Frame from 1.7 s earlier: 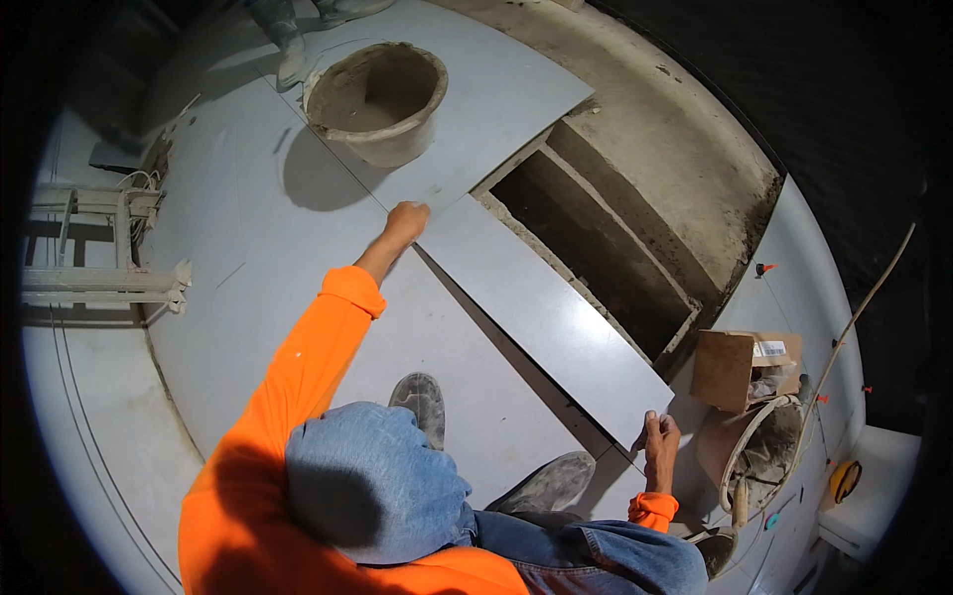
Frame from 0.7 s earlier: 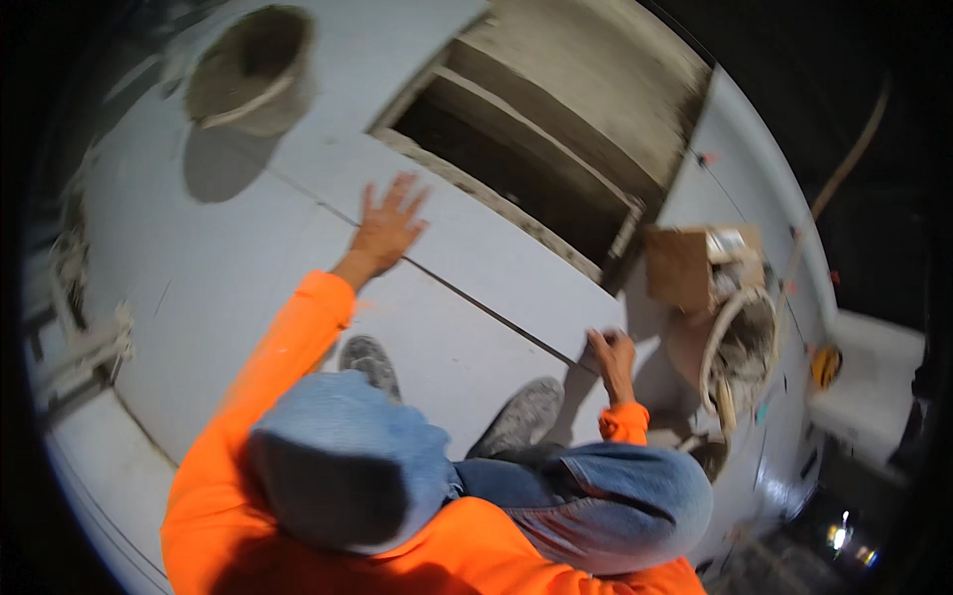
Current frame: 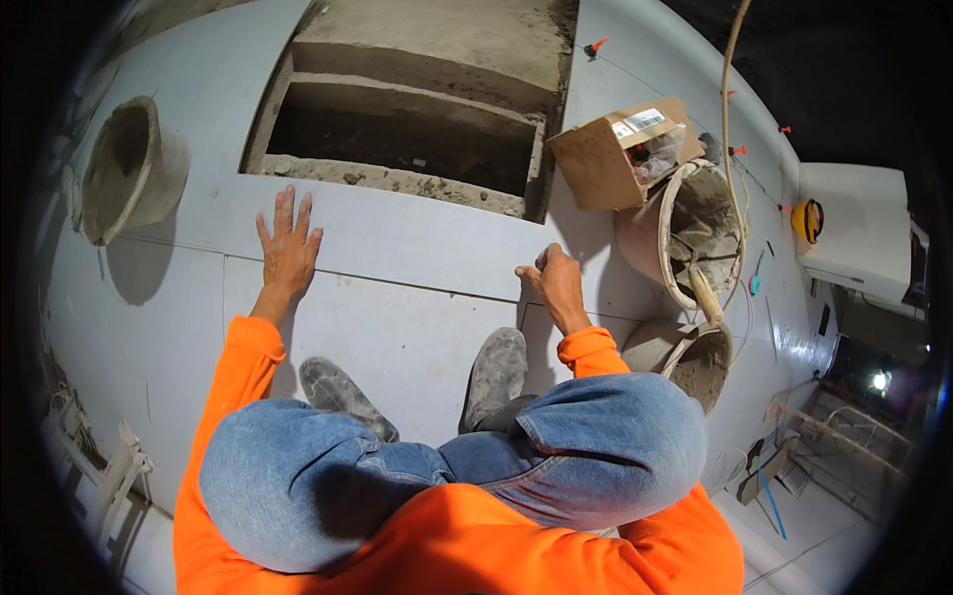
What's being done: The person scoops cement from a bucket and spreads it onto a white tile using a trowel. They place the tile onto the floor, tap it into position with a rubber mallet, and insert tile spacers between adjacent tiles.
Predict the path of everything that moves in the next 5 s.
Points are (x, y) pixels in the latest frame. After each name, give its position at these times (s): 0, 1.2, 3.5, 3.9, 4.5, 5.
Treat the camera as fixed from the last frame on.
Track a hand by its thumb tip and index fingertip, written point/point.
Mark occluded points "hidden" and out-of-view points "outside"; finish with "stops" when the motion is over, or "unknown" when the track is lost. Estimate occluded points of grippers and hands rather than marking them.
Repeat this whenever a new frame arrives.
long white cut tile: (402, 238) (373, 229) stops
rubber mallet with wooden handle: hidden hidden hidden (795, 138) (315, 257) (309, 190)
left hand: (314, 230)/(306, 196) (240, 294)/(239, 292) (248, 473)/(250, 468) (204, 340)/(204, 323) (321, 294)/(328, 304) (278, 197)/(327, 214)
right hand: (519, 270)/(544, 266) (567, 441)/(570, 442) unknown

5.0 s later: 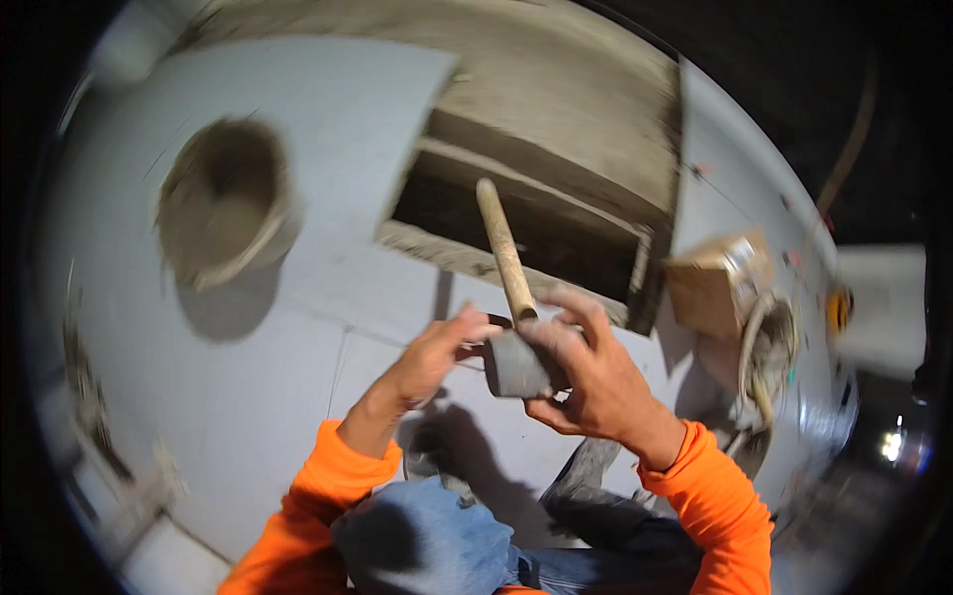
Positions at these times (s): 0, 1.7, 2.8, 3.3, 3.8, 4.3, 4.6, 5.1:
rubber mallet with wooden handle: (514, 312) (624, 403) (506, 344) (507, 340) (510, 352) (510, 361) (562, 373) (568, 374)
left hand: (463, 303)/(503, 325) (458, 351)/(478, 283) (439, 297)/(426, 256) (437, 293)/(428, 256) (459, 309)/(450, 267) (448, 309)/(441, 269) (514, 362)/(527, 313) unknown
right hand: (535, 396)/(527, 328) (594, 412)/(664, 370) (500, 376)/(512, 363) (503, 373)/(515, 367) (506, 395)/(519, 402) (506, 402)/(517, 410) (542, 413)/(548, 419) (551, 412)/(554, 422)

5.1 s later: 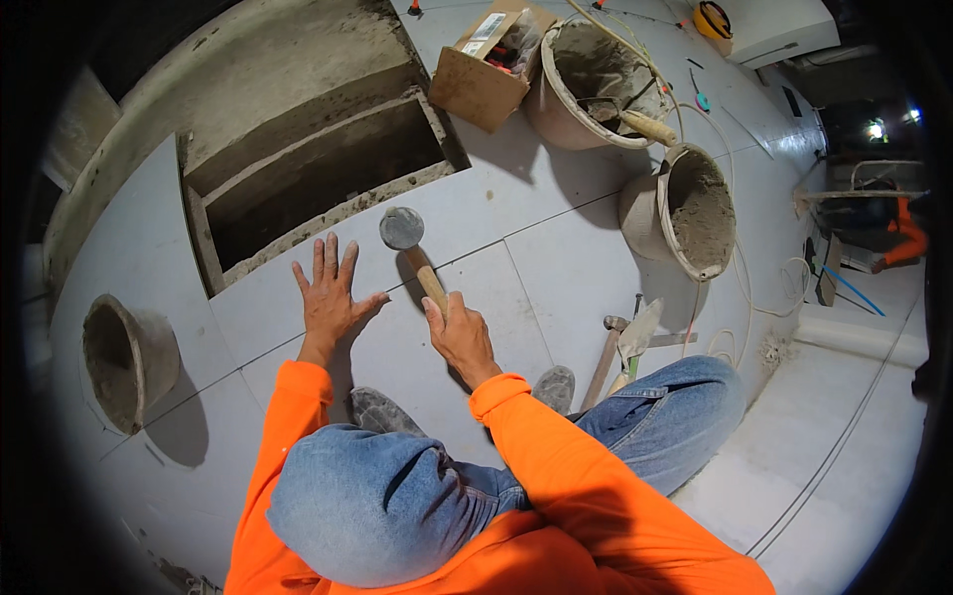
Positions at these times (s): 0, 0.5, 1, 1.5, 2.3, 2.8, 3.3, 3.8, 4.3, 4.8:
rubber mallet with wooden handle: (417, 260) (436, 252) (426, 252) (399, 267) (359, 289) (330, 296) (345, 277) (425, 262) (430, 250) (442, 252)
right hand: (428, 305)/(447, 310) (441, 297)/(462, 305) (435, 305)/(454, 311) (417, 314)/(434, 318) (387, 329)/(411, 325) (365, 338)/(390, 331) (374, 320)/(400, 316) (434, 313)/(453, 316) (441, 303)/(461, 310) (448, 302)/(468, 314)

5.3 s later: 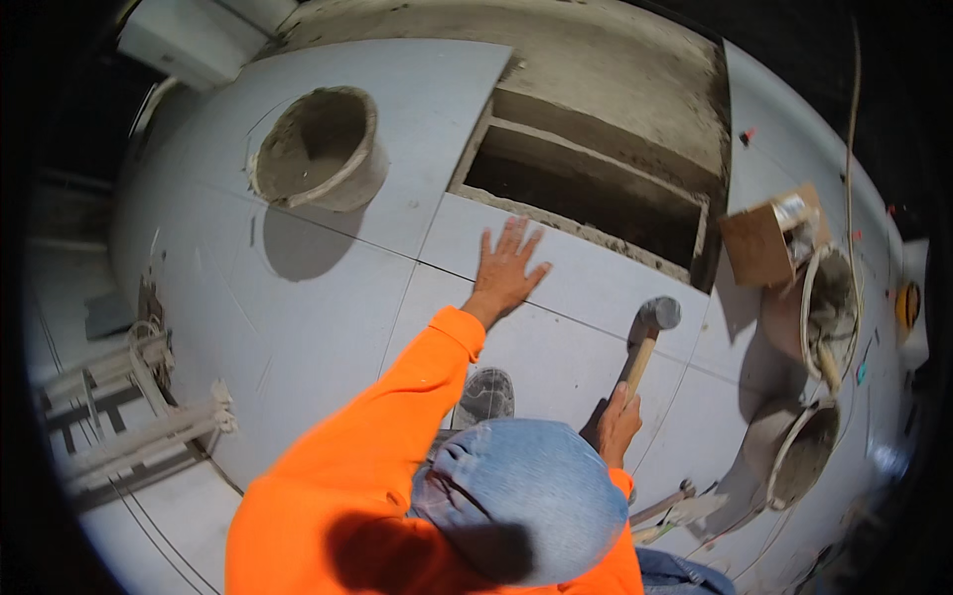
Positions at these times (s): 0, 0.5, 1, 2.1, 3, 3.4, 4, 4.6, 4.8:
rubber mallet with wooden handle: (648, 342) (554, 285) (629, 326) (650, 354) (691, 354) (647, 340) (650, 341) (688, 388) (689, 388)
left hand: (547, 267)/(538, 228) (500, 247)/(484, 213) (556, 294)/(552, 248) (585, 325)/(587, 269) (623, 340)/(635, 308) (619, 334)/(625, 288) unknown
right hand: (621, 385)/(618, 397) (550, 342)/(565, 356) (603, 377)/(596, 388) (622, 394)/(623, 409) (654, 397)/(652, 409) (620, 385)/(622, 401) (626, 384)/(625, 401) (651, 414)/(638, 427) (651, 419)/(640, 431)

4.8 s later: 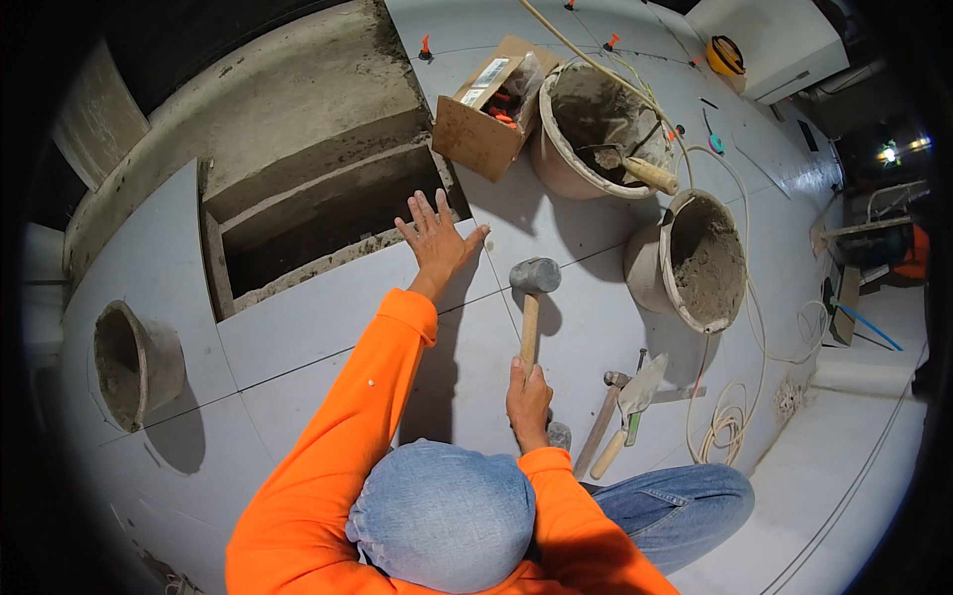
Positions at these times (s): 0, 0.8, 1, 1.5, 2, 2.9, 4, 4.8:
rubber mallet with wooden handle: (532, 305) (374, 323) (350, 335) (345, 330) (345, 340) (324, 355) (353, 342) (409, 298)
left hand: (486, 227)/(438, 192) (268, 336)/(237, 331) (276, 334)/(244, 328) (286, 328)/(259, 311) (287, 380)/(258, 371) (308, 392)/(274, 373) (282, 388)/(259, 379) (505, 336)/(504, 293)
right hand: (515, 359)/(522, 374) (397, 372)/(418, 375) (380, 382)/(405, 385) (365, 378)/(374, 406) (373, 385)/(394, 400) (359, 391)/(383, 388) (386, 385)/(413, 381) (435, 369)/(454, 370)

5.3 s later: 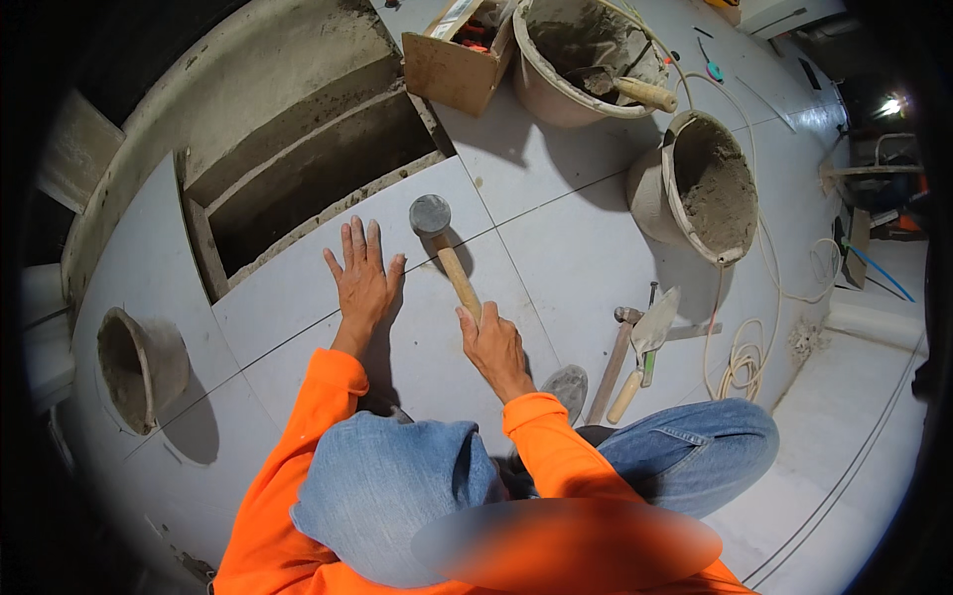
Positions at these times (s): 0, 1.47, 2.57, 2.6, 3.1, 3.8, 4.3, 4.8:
rubber mallet with wooden handle: (445, 251) (559, 235) (390, 264) (384, 270) (328, 320) (309, 312) (301, 311) (322, 285)
right hand: (460, 312)/(483, 319) (544, 289)/(549, 309) (424, 320)/(448, 321) (419, 325)/(444, 324) (368, 357)/(393, 348) (348, 348)/(371, 341) (342, 343)/(365, 335) (361, 329)/(388, 325)

